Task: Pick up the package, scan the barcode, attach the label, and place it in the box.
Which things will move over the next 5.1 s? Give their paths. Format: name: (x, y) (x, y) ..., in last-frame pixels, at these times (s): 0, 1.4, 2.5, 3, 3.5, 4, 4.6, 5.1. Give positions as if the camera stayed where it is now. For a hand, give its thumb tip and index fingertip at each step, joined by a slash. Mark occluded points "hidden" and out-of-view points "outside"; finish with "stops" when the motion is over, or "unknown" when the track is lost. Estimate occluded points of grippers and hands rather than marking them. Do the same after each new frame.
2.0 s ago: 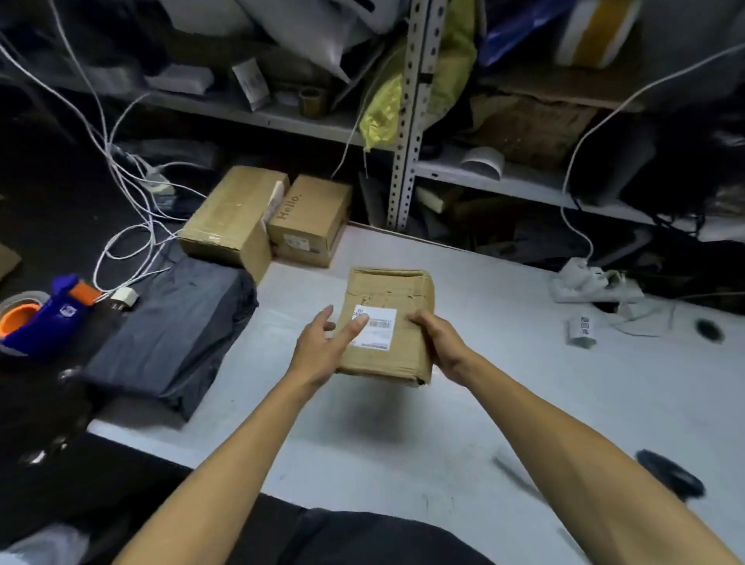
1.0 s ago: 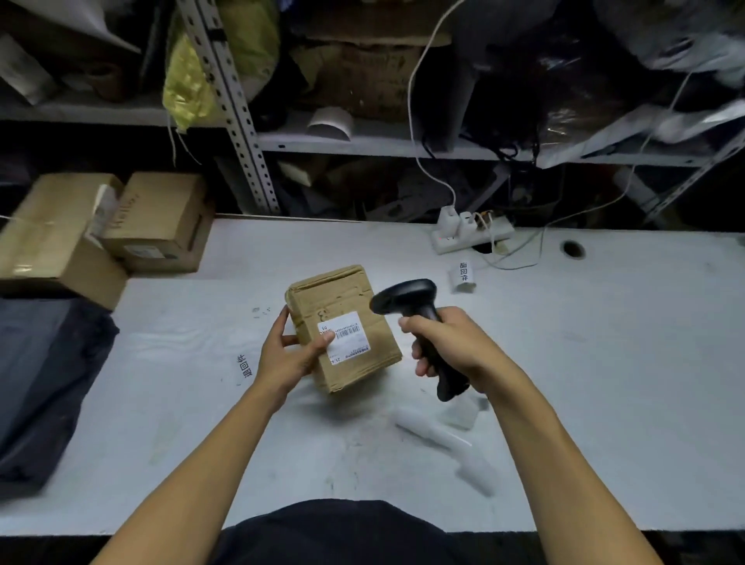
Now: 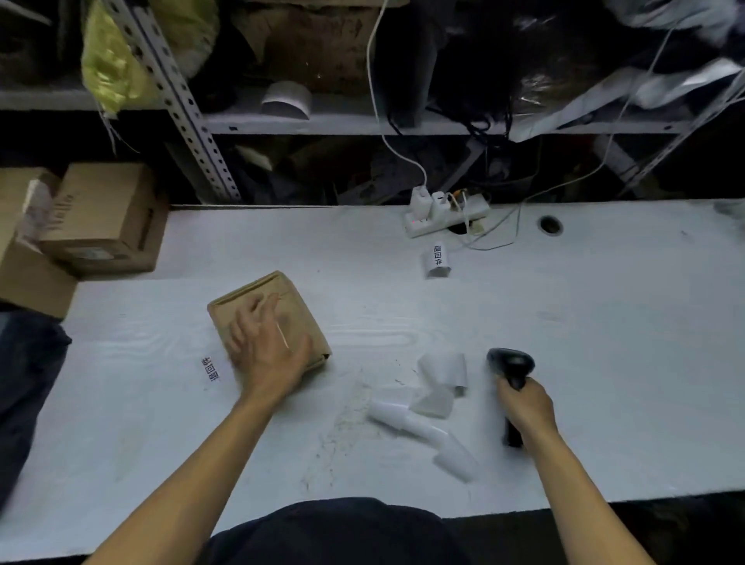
flat worn cardboard box: (269, 325) (270, 329) (270, 329) (270, 329) (267, 334) (360, 346) outside outside
curled white label backing strip: (427, 410) (410, 416) (403, 406) (426, 411) stops
white sticker with Chinese characters: hidden (393, 365) (291, 335) (299, 350) (310, 342) (404, 380) outside outside
left hand: (305, 334)/(275, 298) (367, 381)/(366, 347) (274, 344)/(286, 345) (290, 384)/(273, 340) (266, 378)/(220, 333) (346, 407)/(315, 337) outside outside
right hand: (501, 377)/(502, 400) (389, 361)/(386, 359) (381, 361)/(403, 351) (313, 344)/(314, 353) (297, 355)/(322, 348) (390, 370)/(404, 359) outside outside

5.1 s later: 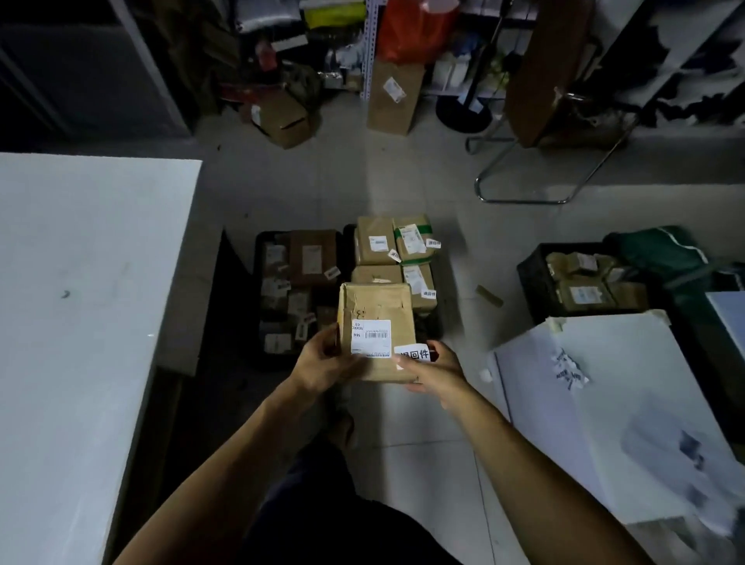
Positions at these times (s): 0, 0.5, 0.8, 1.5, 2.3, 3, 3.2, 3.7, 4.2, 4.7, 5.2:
flat worn cardboard box: (377, 331) (424, 269) (429, 276) (434, 252) hidden hidden hidden hidden hidden hidden hidden
white sticker with Chinese characters: (413, 354) (447, 287) (449, 287) (448, 262) hidden hidden hidden hidden hidden hidden hidden
left hand: (369, 364)/(358, 338) (405, 285)/(399, 272) (413, 289)/(410, 281) (410, 282)/(407, 275) outside unknown
right hand: (392, 356)/(413, 342) (434, 288)/(442, 287) (439, 290)/(444, 288) (444, 275)/(445, 275) outside unknown

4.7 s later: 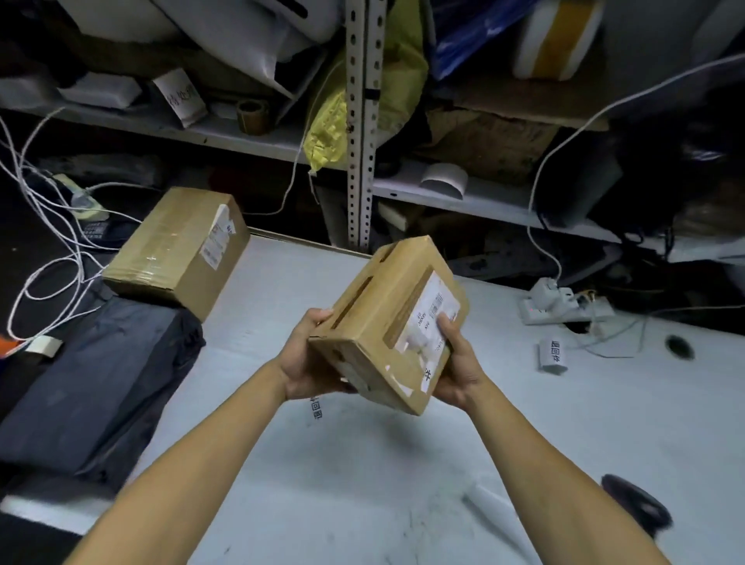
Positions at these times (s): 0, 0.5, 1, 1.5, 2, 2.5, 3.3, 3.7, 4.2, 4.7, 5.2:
cardboard box printed Hello: (390, 324) (492, 401) (486, 401) (439, 380) (434, 388) (438, 394) (422, 373) stops
black barcode scanner: (638, 507) (638, 507) (615, 488) (614, 437) (629, 444) (649, 456) (646, 549) (649, 538) stops
curled white label backing strip: (501, 513) (501, 513) (501, 513) (501, 513) (501, 513) (501, 513) (533, 521) (570, 502) (559, 500) (559, 527) (563, 539)
white sticker with Chinese characters: hidden hidden hidden hidden hidden hidden hidden hidden (626, 480) (606, 470) (611, 489)
left hand: (339, 317)/(372, 335) (490, 405)/(482, 377) (504, 393)/(489, 376) (453, 366)/(443, 347) (451, 373)/(430, 349) (458, 378)/(432, 353) (545, 497)/(560, 453) (603, 512)/(600, 456) (563, 504)/(561, 415) (573, 480)/(580, 466) (595, 496)/(598, 488)
right hand: (431, 313)/(399, 313) (611, 409)/(617, 412) (609, 481)/(610, 494) (622, 456)/(626, 462) (636, 462)/(643, 470) (657, 476)/(667, 482) (650, 540)/(690, 539) (616, 483)/(588, 466) (611, 484)/(598, 464) (612, 474)/(594, 465) (594, 494)/(604, 493)

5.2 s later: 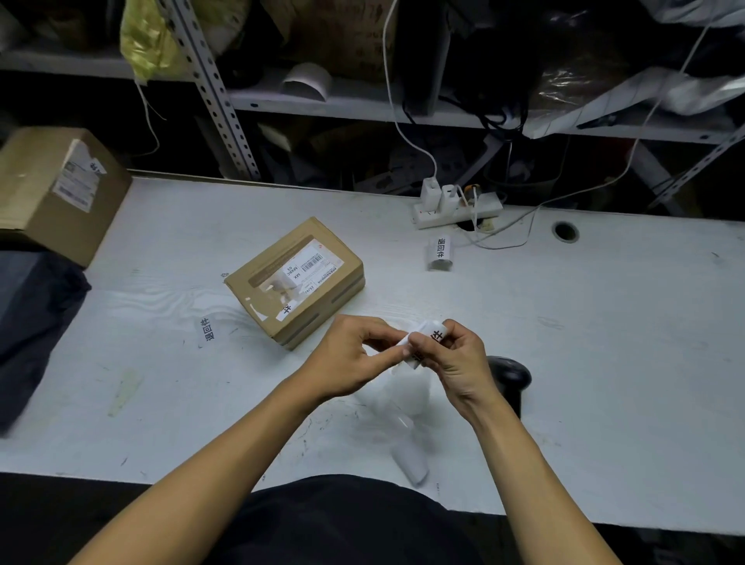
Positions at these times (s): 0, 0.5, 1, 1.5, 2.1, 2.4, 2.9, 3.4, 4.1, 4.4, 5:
cardboard box printed Hello: (296, 282) (296, 282) (296, 282) (296, 282) (308, 282) (411, 320) outside outside outside outside outside
curled white label backing strip: (403, 393) (394, 401) (398, 392) (405, 411) stops
white sticker with Chinese characters: (427, 337) (408, 335) (352, 308) (328, 289) (341, 291) (454, 324) outside outside outside outside outside
left hand: (410, 344)/(417, 339) (393, 352)/(402, 346) (337, 310)/(345, 312) (322, 302)/(312, 265) (311, 316)/(285, 235) (399, 363)/(382, 258) outside outside outside outside outside
right hand: (403, 340)/(431, 345) (381, 339)/(402, 339) (401, 331)/(418, 351) (338, 283)/(337, 292) (328, 292)/(343, 292) (423, 316)/(455, 320) outside outside outside outside outside

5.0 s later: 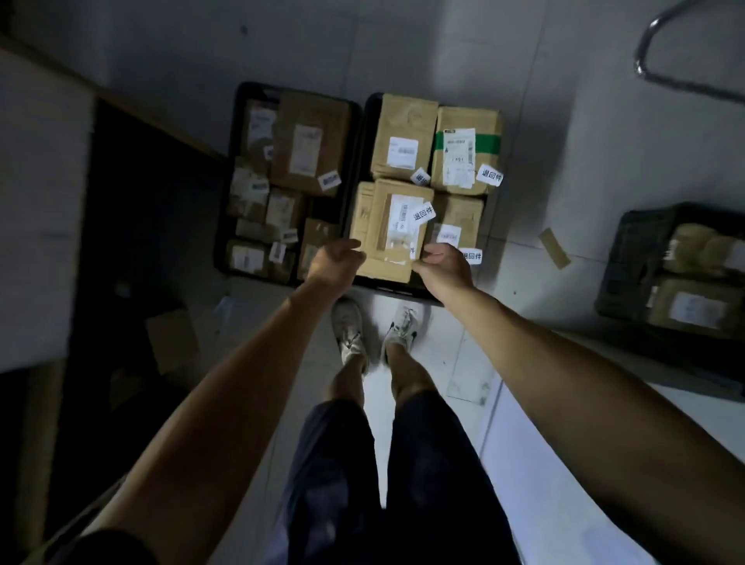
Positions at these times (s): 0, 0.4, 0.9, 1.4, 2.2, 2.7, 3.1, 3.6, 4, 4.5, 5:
left hand: (361, 260)/(360, 254) (118, 442)/(137, 416) outside outside outside outside outside outside outside outside outside
right hand: (411, 267)/(422, 253) (171, 411)/(186, 376) outside outside outside outside outside outside outside outside outside

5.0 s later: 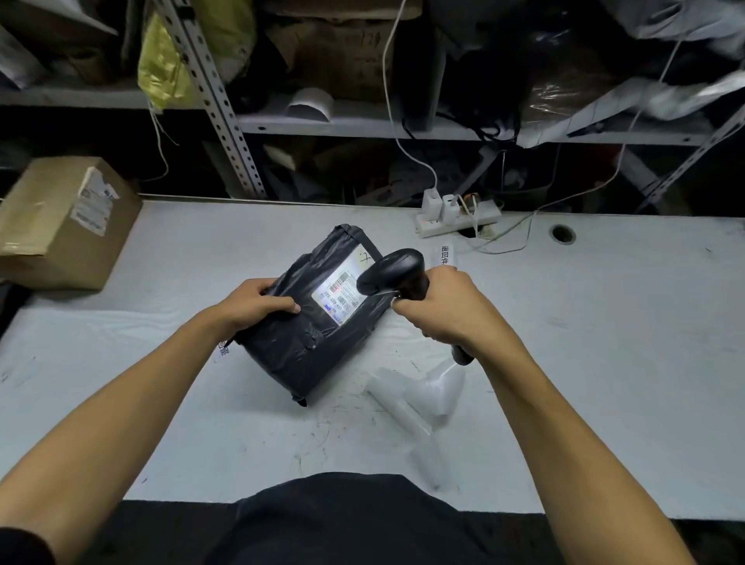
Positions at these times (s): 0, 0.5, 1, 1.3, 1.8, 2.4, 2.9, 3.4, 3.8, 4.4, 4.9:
dark gray plastic mailer package: (314, 312) (315, 311) (296, 299) stops
black barcode scanner: (417, 297) (438, 295) (527, 388) (528, 386) (540, 364) stops
curled white label backing strip: (419, 408) (419, 408) (419, 408) (422, 406) (422, 400) (430, 381) (424, 371) (425, 360) (423, 353) (418, 336) (416, 334)
left hand: (297, 310)/(300, 300) (302, 305)/(306, 284) (428, 416)/(404, 360) (401, 401)/(399, 363) (423, 398)/(420, 353) (432, 383)/(435, 334) (429, 341)/(424, 322) (426, 357)/(436, 295) (427, 342)/(432, 286) (426, 330)/(412, 287) (417, 325)/(411, 289)
right hand: (403, 302)/(422, 315) (421, 302)/(434, 307) (503, 375)/(510, 392) (490, 389)/(527, 383) (433, 380)/(438, 365) (444, 337)/(450, 333) (447, 322)/(450, 331) (437, 320)/(434, 334) (437, 313)/(445, 318) (425, 325)/(436, 317) (434, 322)/(432, 291)

